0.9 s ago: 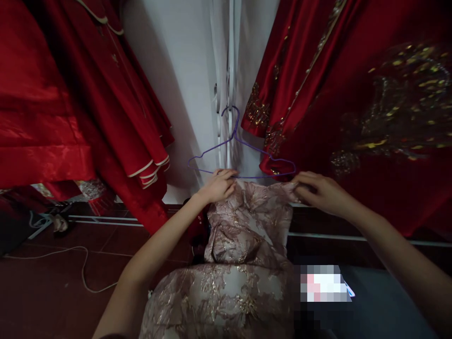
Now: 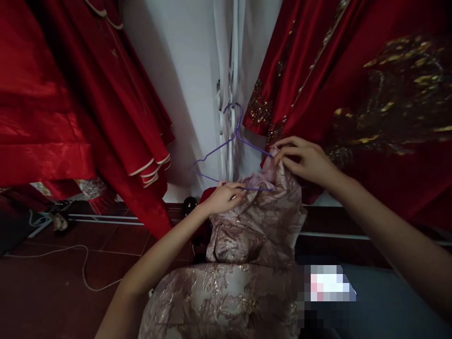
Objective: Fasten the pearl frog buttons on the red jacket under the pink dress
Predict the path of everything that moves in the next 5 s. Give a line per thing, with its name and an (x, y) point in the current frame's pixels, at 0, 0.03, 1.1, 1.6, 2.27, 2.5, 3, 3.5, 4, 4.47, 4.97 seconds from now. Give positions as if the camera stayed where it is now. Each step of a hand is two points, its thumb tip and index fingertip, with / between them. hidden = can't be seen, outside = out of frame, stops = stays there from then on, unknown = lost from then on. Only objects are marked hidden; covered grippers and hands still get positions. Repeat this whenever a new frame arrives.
red jacket with pearl buttons: (203, 231) (203, 231) (203, 231) (203, 231) (203, 231) (203, 231) (203, 231) (203, 231) (183, 208) (193, 187) (198, 183)
left hand: (244, 196)/(247, 199) (244, 196)/(247, 199) (191, 177)/(193, 176) (189, 176)/(190, 185) (188, 177)/(191, 181) (187, 179)/(191, 181) (191, 168)/(194, 168) (193, 181)/(194, 178) (190, 184)/(191, 185) (220, 146)/(224, 143) (217, 143)/(218, 149)
right hand: (281, 157)/(274, 161) (279, 158)/(271, 160) (282, 152)/(283, 151) (284, 151)/(285, 150) (284, 150)/(285, 150) (285, 150)/(286, 149) (283, 151)/(284, 151) (277, 155)/(279, 156) (280, 153)/(280, 154) (278, 157)/(279, 159) (237, 156)/(240, 162)

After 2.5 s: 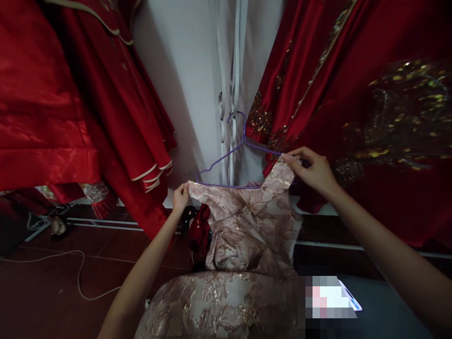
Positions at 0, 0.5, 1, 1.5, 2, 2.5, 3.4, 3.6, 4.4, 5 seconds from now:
red jacket with pearl buttons: (200, 231) (200, 231) (200, 231) (187, 215) (198, 195) (204, 191) (211, 190) (223, 172) (245, 173) (201, 198)
left hand: (189, 184)/(192, 187) (193, 174)/(196, 174) (195, 187)/(195, 184) (191, 190)/(192, 191) (222, 154)/(226, 151) (219, 151)/(220, 157) (218, 155)/(220, 157) (217, 154)/(218, 156) (221, 153)/(222, 159) (223, 153)/(224, 161)
right hand: (285, 159)/(286, 158) (283, 160)/(285, 160) (278, 163)/(279, 164) (281, 162)/(280, 163) (279, 166)/(280, 167) (238, 164)/(242, 170) unknown

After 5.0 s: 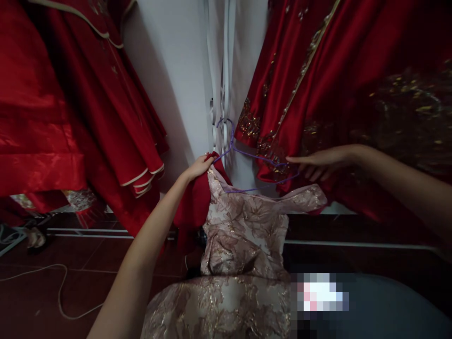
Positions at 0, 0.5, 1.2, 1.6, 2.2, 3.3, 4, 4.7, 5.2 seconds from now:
red jacket with pearl buttons: (194, 202) (194, 202) (194, 204) (193, 200) (192, 198) (228, 174) (235, 177) stops
left hand: (215, 157)/(216, 164) (214, 158)/(216, 165) (215, 158)/(215, 164) (209, 157)/(211, 164) (209, 158)/(213, 164) (208, 156)/(205, 167) (209, 157)/(206, 167) (211, 156)/(207, 161) (310, 199)/(293, 193)
right hand: (290, 161)/(302, 175) (310, 190)/(303, 191) (258, 152)/(258, 154) (232, 180)/(227, 180) (230, 180)/(227, 181) (265, 161)/(262, 157) (303, 159)/(303, 155) (279, 152)/(279, 147) (276, 155)/(276, 152)

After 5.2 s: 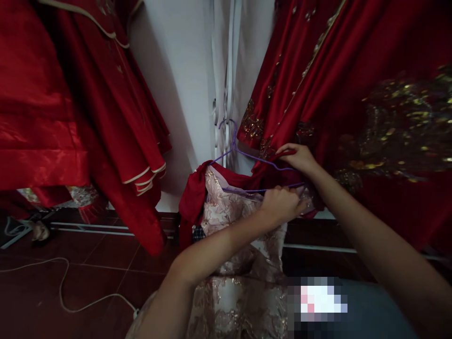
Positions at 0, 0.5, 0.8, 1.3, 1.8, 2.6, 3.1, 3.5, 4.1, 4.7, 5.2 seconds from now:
red jacket with pearl buttons: (237, 181) (235, 180) (235, 179) (235, 180) (235, 178) (230, 175) (233, 176) (231, 177) (230, 186) stops
pink brocade dress: (237, 271) (237, 272) (238, 271) (238, 271) (233, 270) (232, 271) (227, 275) stops
purple wire hanger: (234, 160) (234, 159) (234, 158) (234, 158) (231, 158) (230, 150) stops
left hand: (311, 203)/(293, 196) (308, 193)/(301, 189) (300, 186)/(297, 181) (305, 188)/(299, 181) (295, 179)/(291, 174) (264, 172)/(265, 169) (197, 180)/(187, 169) (211, 177)/(212, 176) (222, 203)/(216, 193) (223, 196)/(222, 192) (222, 196)/(221, 193)
right hand: (278, 157)/(277, 154) (271, 161)/(273, 159) (276, 161)/(276, 160) (277, 165)/(274, 162) (293, 172)/(289, 168) (266, 169)/(272, 171) (253, 179)/(260, 182) (247, 181)/(252, 182) (237, 200)/(239, 196) (230, 196)/(231, 190) (229, 196)/(230, 191)

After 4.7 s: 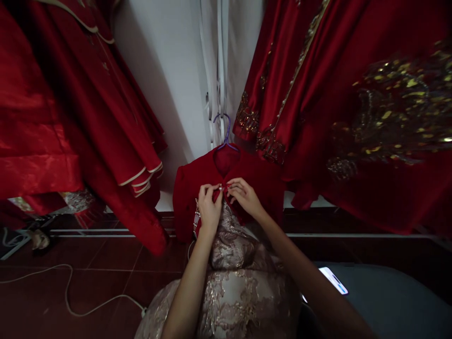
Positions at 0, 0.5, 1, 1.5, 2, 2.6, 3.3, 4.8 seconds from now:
left hand: (222, 192)/(221, 188) (221, 192)/(220, 189) (222, 191)/(221, 187) (225, 195)/(225, 193) (226, 194)/(225, 193) (224, 191)/(225, 192) (242, 207)/(243, 202) (220, 200)/(221, 201)
right hand: (229, 191)/(229, 186) (228, 191)/(228, 186) (227, 190)/(227, 186) (229, 191)/(227, 185) (229, 192)/(226, 183) (237, 195)/(231, 185) (273, 199)/(267, 194) (249, 221)/(247, 207)

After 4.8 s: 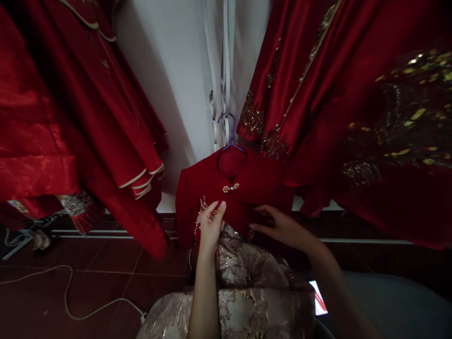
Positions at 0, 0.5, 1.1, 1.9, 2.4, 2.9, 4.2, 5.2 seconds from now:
left hand: (225, 205)/(225, 206) (226, 210)/(228, 219) (229, 213)/(224, 210) (208, 208)/(205, 202) (207, 206)/(203, 199) (206, 206)/(204, 201) (202, 224)/(205, 218) (227, 236)/(227, 231)
right hand: (255, 228)/(253, 212) (234, 222)/(236, 214) (229, 224)/(234, 217) (221, 213)/(224, 209) (210, 201)/(211, 199) (211, 203)/(211, 199) (237, 221)/(234, 223) (239, 226)/(238, 222)

